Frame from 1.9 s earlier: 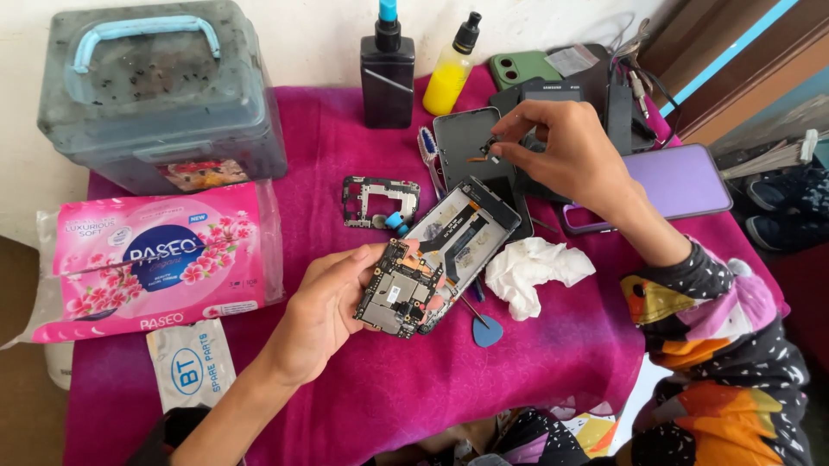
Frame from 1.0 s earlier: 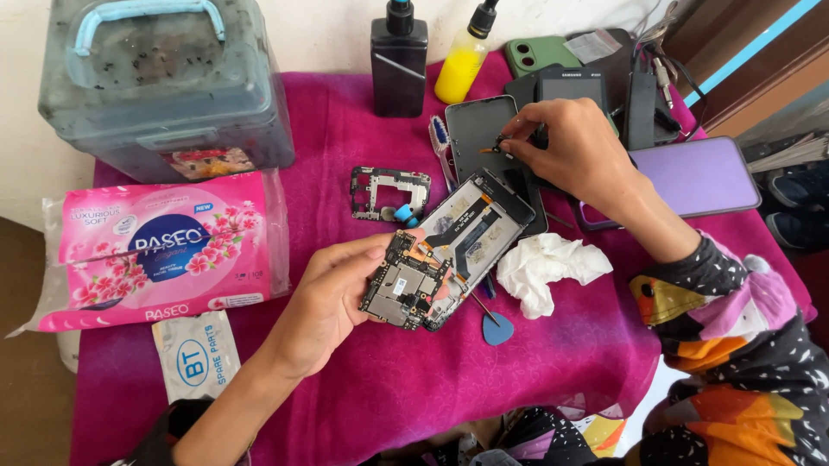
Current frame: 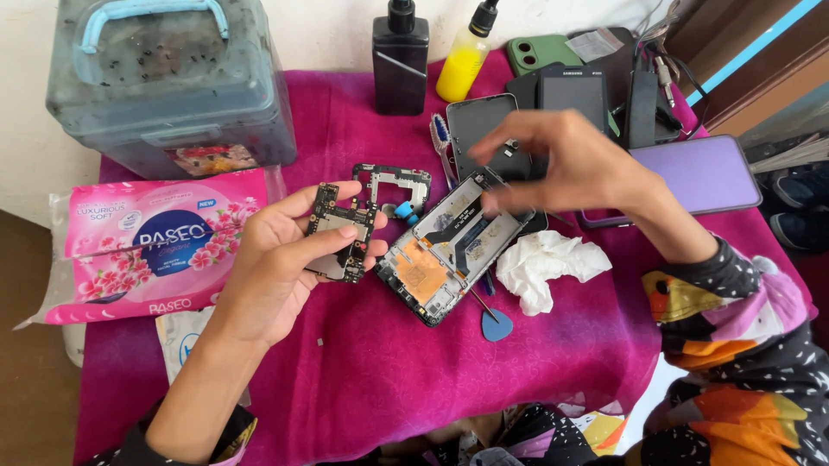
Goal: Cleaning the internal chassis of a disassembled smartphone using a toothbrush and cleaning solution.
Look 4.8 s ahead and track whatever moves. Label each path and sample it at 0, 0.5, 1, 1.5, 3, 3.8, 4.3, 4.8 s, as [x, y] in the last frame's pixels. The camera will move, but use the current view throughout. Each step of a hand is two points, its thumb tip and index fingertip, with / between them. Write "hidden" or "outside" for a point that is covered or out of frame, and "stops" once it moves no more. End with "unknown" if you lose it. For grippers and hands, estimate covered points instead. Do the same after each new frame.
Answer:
black phone motherboard: [339, 234] [345, 238] [353, 247] [344, 246] [415, 287] [415, 287] hidden hidden
open smartphone chassis: [456, 246] [451, 253] [457, 259] [477, 258] [511, 198] [468, 211] [425, 273] [447, 314]
crumpled white tissue: [548, 267] [548, 267] [548, 267] [548, 267] [548, 267] [528, 280] [545, 204] [615, 186]
left hand: [356, 231]/[361, 186] [363, 236]/[369, 190] [373, 246]/[379, 208] [370, 248]/[358, 178] [441, 269]/[400, 148] [414, 277]/[384, 150] [265, 194]/[402, 176] [344, 192]/[495, 206]
right hand: [487, 209]/[473, 158] [504, 275]/[439, 206] [504, 279]/[442, 209] [516, 280]/[465, 205] [596, 230]/[536, 212] [527, 284]/[516, 276] [530, 190]/[505, 194] [600, 141]/[586, 192]

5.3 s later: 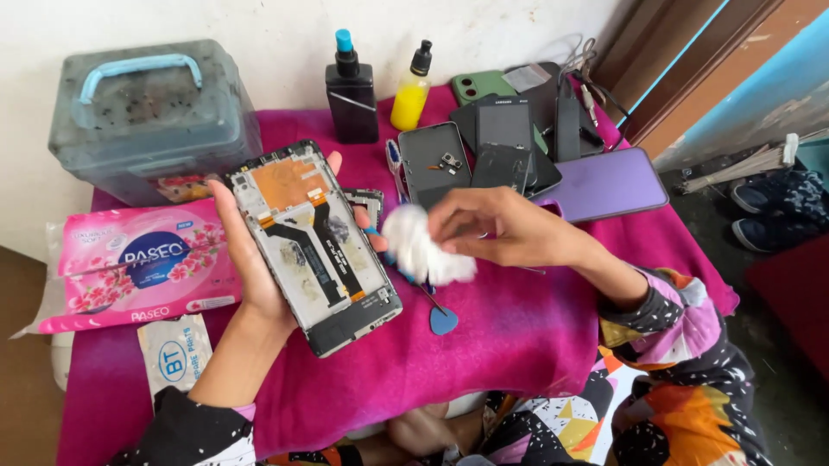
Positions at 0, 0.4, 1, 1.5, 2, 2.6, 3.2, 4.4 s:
open smartphone chassis: [313, 247] [333, 254] [337, 254] [338, 261] [338, 268] [339, 273] [343, 279] [361, 292]
blue and white toothbrush: [398, 177] [399, 201] [452, 141] [413, 189] [426, 202] [422, 197] [420, 192] [394, 211]
crumpled white tissue: [425, 247] [429, 322] stops
left hand: [208, 186]/[339, 157] [239, 184]/[371, 172] [252, 184]/[372, 178] [263, 186]/[375, 215] [263, 187]/[390, 187] [261, 193]/[394, 209] [262, 196]/[399, 214] [304, 200]/[425, 227]
right hand: [443, 251]/[428, 236] [406, 243]/[423, 221] [492, 185]/[458, 150] [461, 200]/[426, 168] [470, 218]/[436, 185] [463, 215]/[432, 190] [458, 209]/[429, 177] [445, 220]/[411, 189]

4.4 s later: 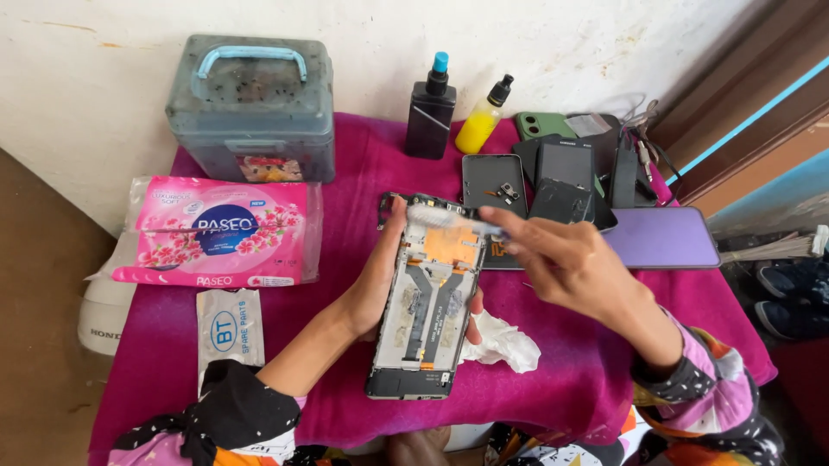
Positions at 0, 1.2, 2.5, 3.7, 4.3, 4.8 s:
open smartphone chassis: [427, 299] [420, 290] [420, 296] [427, 291] [423, 290] [409, 280]
blue and white toothbrush: [482, 227] [491, 241] [491, 244] [500, 204] [492, 226] [509, 209]
left hand: [394, 202]/[496, 248] [383, 191]/[485, 251] [381, 198]/[490, 265] [377, 190]/[477, 240] [391, 171]/[482, 264] [354, 179]/[465, 230]
right hand: [514, 245]/[492, 209] [521, 252]/[499, 220] [522, 254]/[504, 225] [528, 224]/[505, 189] [515, 243]/[491, 213] [536, 228]/[513, 196]

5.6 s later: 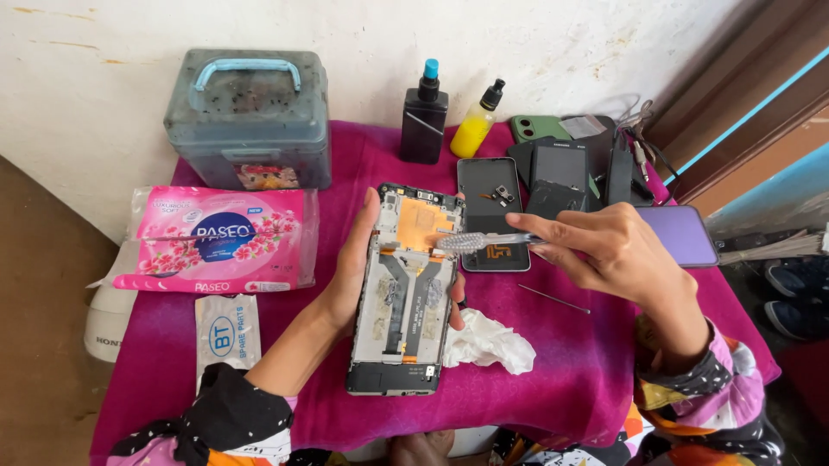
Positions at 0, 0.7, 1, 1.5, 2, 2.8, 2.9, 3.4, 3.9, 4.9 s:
blue and white toothbrush: [512, 238] [488, 250] [485, 235] [491, 217] [493, 207] [509, 209] [499, 225] [509, 236] [503, 242] [495, 226]
left hand: [369, 191]/[476, 249] [378, 201]/[474, 240] [388, 188]/[480, 256] [378, 190]/[483, 238] [377, 188]/[482, 236] [383, 189]/[478, 236] [352, 194]/[452, 206] [373, 185]/[473, 235] [359, 201]/[440, 201] [392, 198]/[483, 231]
right hand: [535, 249]/[516, 216] [508, 256]/[482, 233] [509, 250]/[485, 225] [518, 231]/[495, 201] [517, 227]/[496, 194] [533, 221]/[510, 192] [522, 234]/[497, 209] [531, 242]/[505, 219] [521, 250]/[495, 225] [521, 237]/[498, 214]

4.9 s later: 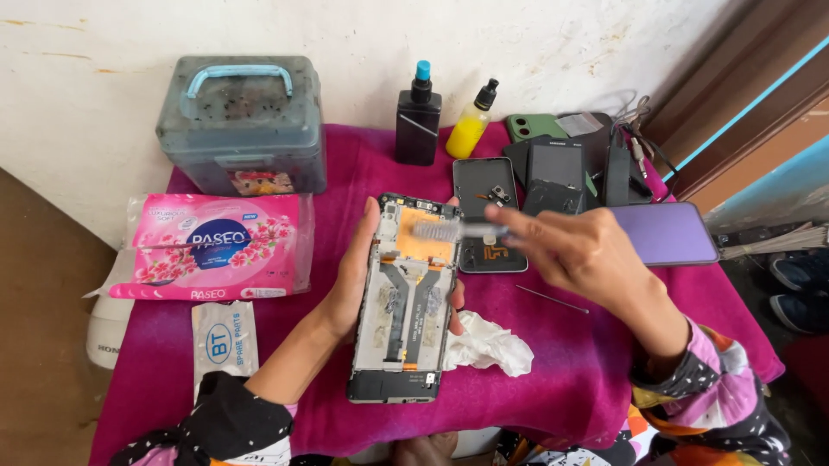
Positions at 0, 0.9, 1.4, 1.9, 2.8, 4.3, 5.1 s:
open smartphone chassis: [404, 299] [406, 305] [404, 305] [402, 302] [396, 278] [385, 266] [381, 269]
blue and white toothbrush: [488, 230] [471, 237] [459, 230] [465, 252] [471, 242] [476, 239] [483, 287]
left hand: [382, 205]/[476, 235] [380, 197]/[481, 271] [379, 194]/[484, 263] [353, 197]/[457, 220] [322, 192]/[427, 196] [308, 181]/[397, 168] [312, 191]/[396, 168]
right hand: [514, 241]/[491, 218] [495, 248]/[470, 222] [484, 242]/[456, 212] [497, 259]/[467, 236] [498, 253]/[473, 228] [490, 258]/[468, 238] [502, 302]/[477, 292]

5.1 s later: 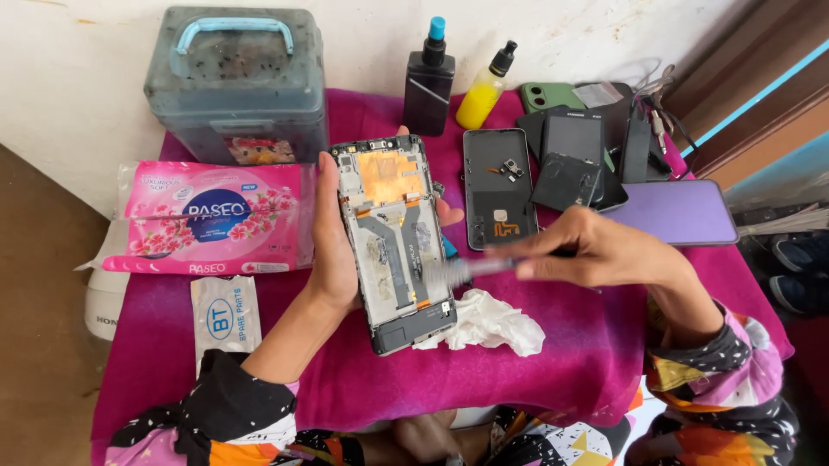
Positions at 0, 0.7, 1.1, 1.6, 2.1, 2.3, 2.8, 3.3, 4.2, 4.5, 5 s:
open smartphone chassis: [394, 243] [389, 241] [405, 246] [393, 238] [418, 256] [421, 261] [421, 263] [406, 253] [399, 246] [398, 245] [386, 236]
blue and white toothbrush: [500, 264] [501, 279] [472, 289] [475, 285] [461, 248] [465, 229] [470, 231] [502, 222] [493, 253] [489, 260] [493, 267]
left hand: [321, 158]/[410, 134] [312, 153]/[412, 134] [336, 158]/[427, 134] [311, 154]/[414, 137] [357, 167]/[448, 186] [364, 168]/[467, 199] [360, 165]/[466, 195] [344, 158]/[444, 188] [333, 156]/[436, 182] [331, 155]/[434, 184] [311, 146]/[416, 163]
right hand: [521, 281]/[493, 270] [528, 292]/[494, 274] [497, 300]/[475, 297] [500, 301]/[477, 286] [487, 260]/[476, 239] [487, 246]/[480, 211] [492, 250]/[480, 214] [519, 242]/[505, 208] [512, 271]/[488, 241] [509, 275]/[482, 248] [515, 281]/[491, 258]

